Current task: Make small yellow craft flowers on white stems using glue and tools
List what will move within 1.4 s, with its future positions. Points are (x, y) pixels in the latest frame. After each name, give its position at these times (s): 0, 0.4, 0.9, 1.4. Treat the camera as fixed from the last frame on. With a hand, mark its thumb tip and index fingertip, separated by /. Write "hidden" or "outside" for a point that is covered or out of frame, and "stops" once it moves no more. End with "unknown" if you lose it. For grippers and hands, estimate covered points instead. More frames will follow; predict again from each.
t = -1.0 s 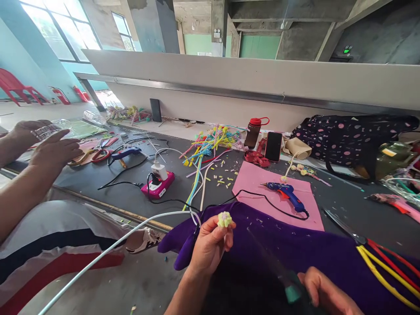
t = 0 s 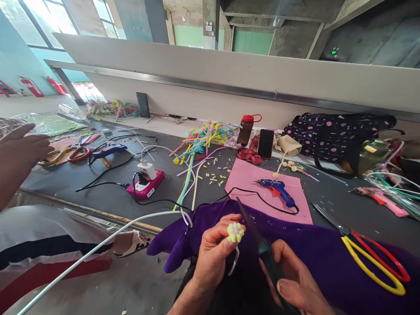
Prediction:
small yellow flower on white stem: (236, 232) (243, 243) (235, 213) (238, 213)
dark green-handled scissors: (264, 251) (256, 250) (254, 238) (253, 235)
left hand: (237, 241)/(240, 237) (244, 248)/(247, 244) (237, 223)/(239, 221) (240, 224)/(242, 220)
right hand: (281, 285)/(277, 266) (267, 284)/(272, 269) (265, 269)/(258, 252) (271, 260)/(264, 254)

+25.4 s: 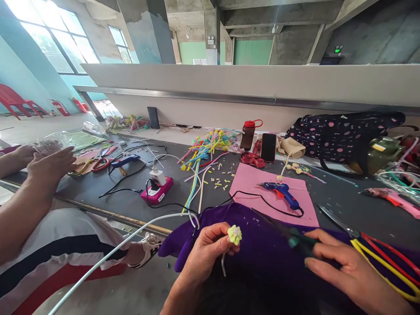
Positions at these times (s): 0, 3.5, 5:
small yellow flower on white stem: (234, 234) (242, 230) (226, 226)
dark green-handled scissors: (292, 237) (297, 267) hidden
left hand: (233, 239)/(236, 243) (235, 234)/(238, 240) (231, 233)/(226, 233)
right hand: (307, 262)/(325, 278) (320, 300)/outside unknown

